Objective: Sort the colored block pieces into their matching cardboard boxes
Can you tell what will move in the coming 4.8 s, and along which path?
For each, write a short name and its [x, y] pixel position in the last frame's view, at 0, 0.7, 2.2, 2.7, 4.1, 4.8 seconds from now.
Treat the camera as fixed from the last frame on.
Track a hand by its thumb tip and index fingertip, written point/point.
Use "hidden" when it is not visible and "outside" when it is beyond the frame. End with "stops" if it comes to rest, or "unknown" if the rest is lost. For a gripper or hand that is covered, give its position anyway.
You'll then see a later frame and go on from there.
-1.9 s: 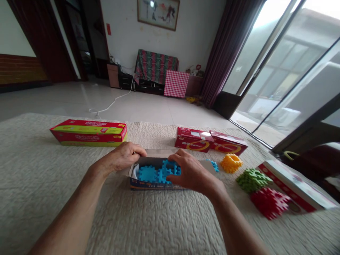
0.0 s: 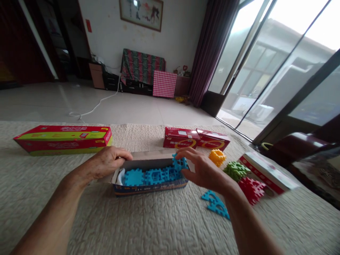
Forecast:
blue cardboard box: [151, 180] [151, 180] [144, 181] [150, 181] [146, 181] [149, 180]
blue square block piece: [180, 163] [173, 173] stops
blue square block piece: hidden [200, 164] [151, 172] [133, 176] stops
solid blue square block piece: hidden hidden hidden hidden [161, 171] [155, 177]
right hand: [187, 169]/[176, 160] [204, 158]/[194, 151] [152, 176]/[141, 167] [157, 159]/[152, 150] [161, 180]/[153, 165] [213, 186]/[207, 178]

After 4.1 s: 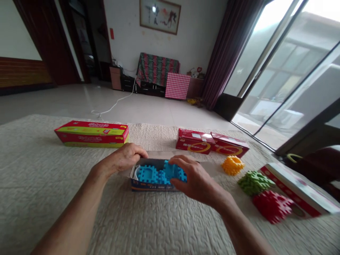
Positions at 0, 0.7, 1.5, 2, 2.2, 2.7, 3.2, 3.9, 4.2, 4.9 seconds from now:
blue cardboard box: [159, 180] [162, 179] [166, 180] [164, 179] [165, 180] [162, 179] [164, 179] [168, 178] [171, 190] [171, 212]
solid blue square block piece: [174, 171] [169, 176] [169, 176] [169, 176] [169, 176] hidden hidden hidden hidden hidden
blue triangular block pieces: [227, 211] [227, 211] [236, 204] [194, 168] [196, 167] [174, 173] [168, 176] stops
left hand: [137, 158]/[148, 161] [138, 158]/[145, 160] [138, 158]/[147, 161] [138, 157]/[147, 161] [138, 158]/[147, 161] [137, 158]/[148, 161] [138, 159]/[149, 161] [130, 162]/[129, 157] [132, 173]/[130, 165] [125, 187]/[129, 185]
right hand: [175, 180]/[168, 165] [230, 194]/[222, 184] [241, 210]/[225, 197] [198, 170]/[185, 164] [199, 170]/[187, 159] [174, 175]/[165, 169] [181, 165]/[174, 161] [207, 169]/[207, 163] [217, 180]/[215, 169] [222, 203]/[210, 188]

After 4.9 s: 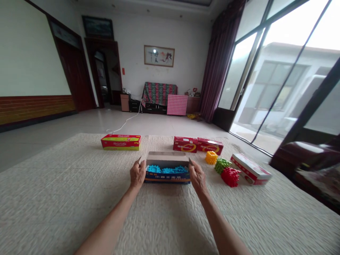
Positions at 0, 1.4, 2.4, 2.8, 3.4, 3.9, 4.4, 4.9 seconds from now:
left hand: [145, 161]/[146, 162] [148, 162]/[148, 156] [150, 163]/[150, 159] [150, 162]/[149, 158] [149, 161]/[149, 157] [145, 159]/[149, 156] [150, 162]/[150, 157] [150, 166]/[150, 162]
right hand: [191, 165]/[188, 162] [189, 168]/[187, 160] [197, 162]/[188, 163] [192, 161]/[186, 161] [186, 167]/[185, 164] [187, 164]/[186, 163] [186, 165]/[186, 162] [185, 168]/[186, 163]

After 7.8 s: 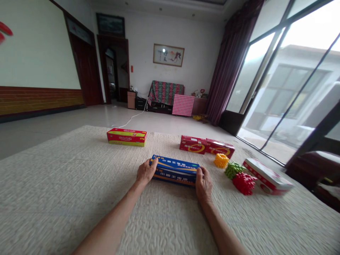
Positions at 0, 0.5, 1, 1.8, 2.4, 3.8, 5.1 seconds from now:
blue cardboard box: [176, 171] [165, 161] [164, 160] [164, 152] [164, 146] [162, 142] [162, 142]
red cardboard box with yellow swirl: [193, 145] [193, 145] [193, 145] [193, 145] [193, 145] [196, 145] [186, 174]
left hand: [157, 158]/[155, 164] [153, 162]/[146, 154] [160, 171]/[162, 169] [170, 166]/[174, 162] [167, 159]/[171, 153] [187, 146]/[189, 143] [170, 174]/[173, 176]
right hand: [200, 169]/[199, 167] [184, 174]/[185, 168] [185, 175]/[183, 171] [185, 177]/[182, 169] [185, 176]/[181, 171] [203, 174]/[198, 168] [204, 173]/[200, 169]

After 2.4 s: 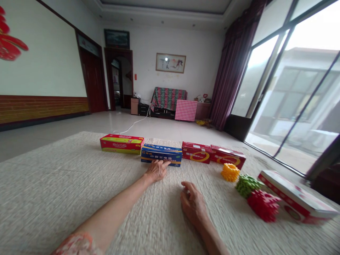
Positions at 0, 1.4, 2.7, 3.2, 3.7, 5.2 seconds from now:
red cardboard box with yellow swirl: [196, 152] [200, 153] [186, 196] [182, 204] [177, 206] [174, 214]
left hand: [165, 169]/[170, 163] [188, 154]/[191, 150] [165, 191]/[168, 195] [166, 193]/[163, 198] [154, 198]/[162, 180] [158, 193]/[162, 182]
right hand: [185, 193]/[181, 185] [208, 190]/[202, 182] [209, 192]/[204, 184] [206, 203]/[204, 193] [202, 209]/[201, 197] [201, 210]/[198, 189]

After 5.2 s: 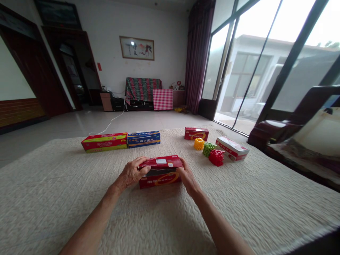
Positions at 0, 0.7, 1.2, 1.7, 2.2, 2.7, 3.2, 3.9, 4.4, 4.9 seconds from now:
red cardboard box with yellow swirl: [160, 172] [158, 175] [156, 177] [161, 173] [160, 174] [159, 174] [159, 174] [163, 174] [174, 164] [175, 159]
left hand: [149, 167]/[150, 160] [142, 158]/[143, 161] [136, 158]/[138, 158] [139, 159]/[138, 155] [145, 161]/[143, 157] [144, 164]/[143, 156] [136, 162]/[138, 155] [144, 166]/[143, 159] [158, 157]/[157, 150] [161, 152]/[158, 147]
right hand: [178, 168]/[176, 157] [176, 171]/[174, 159] [174, 167]/[173, 159] [184, 162]/[185, 158] unknown

